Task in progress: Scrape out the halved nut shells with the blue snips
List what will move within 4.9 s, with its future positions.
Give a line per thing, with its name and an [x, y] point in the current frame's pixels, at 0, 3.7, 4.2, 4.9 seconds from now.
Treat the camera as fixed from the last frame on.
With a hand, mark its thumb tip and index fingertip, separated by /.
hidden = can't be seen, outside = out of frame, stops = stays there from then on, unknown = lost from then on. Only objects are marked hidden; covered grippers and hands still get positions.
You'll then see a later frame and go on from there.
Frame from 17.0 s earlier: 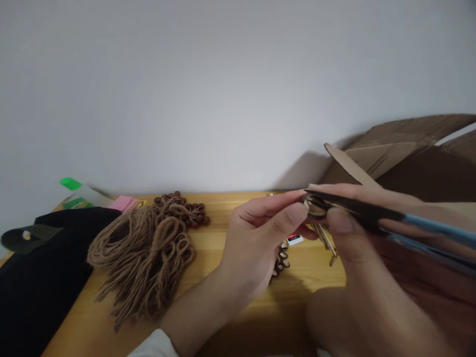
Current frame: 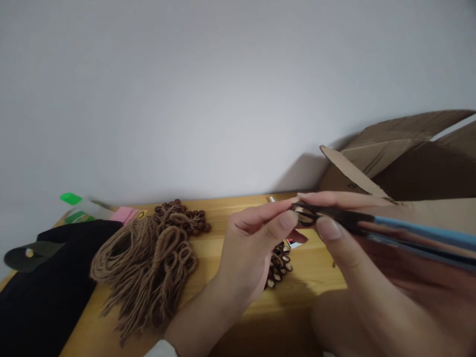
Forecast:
halved nut shell: [304, 213] [315, 216] stops
blue snips with dark blades: [390, 231] hidden hidden [426, 237]
left hand: [303, 208]/[298, 204] [306, 206]/[322, 208] [308, 205]/[323, 209] [315, 216]/[314, 203]

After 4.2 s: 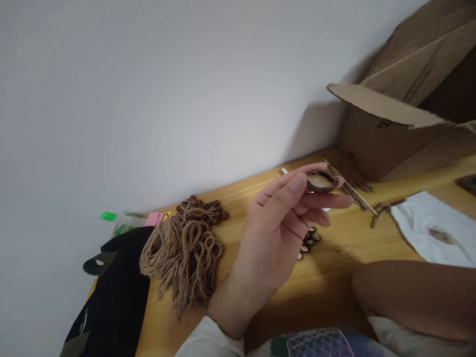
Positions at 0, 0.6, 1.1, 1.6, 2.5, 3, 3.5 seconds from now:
halved nut shell: [321, 180] [308, 186] [308, 188] [309, 185] [310, 188] [319, 194] [320, 194]
left hand: [310, 169]/[328, 169] [308, 184]/[306, 166] [304, 184]/[305, 165] [301, 186]/[303, 169] [310, 183]/[301, 170] [320, 190]/[300, 173] [321, 189]/[301, 174]

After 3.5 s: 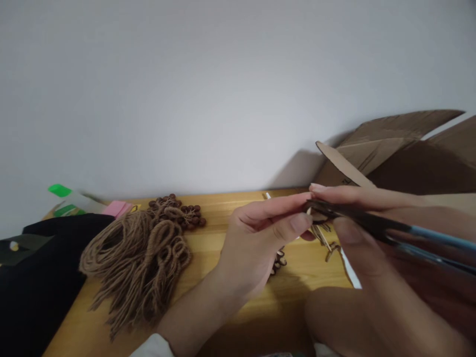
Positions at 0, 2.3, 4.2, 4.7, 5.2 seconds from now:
halved nut shell: [318, 213] [310, 209] stops
blue snips with dark blades: [398, 235] [388, 230] hidden hidden [384, 229]
left hand: [321, 209]/[307, 197] [314, 207]/[298, 193] stops
right hand: [347, 247]/[333, 213] [331, 217]/[324, 220] unknown

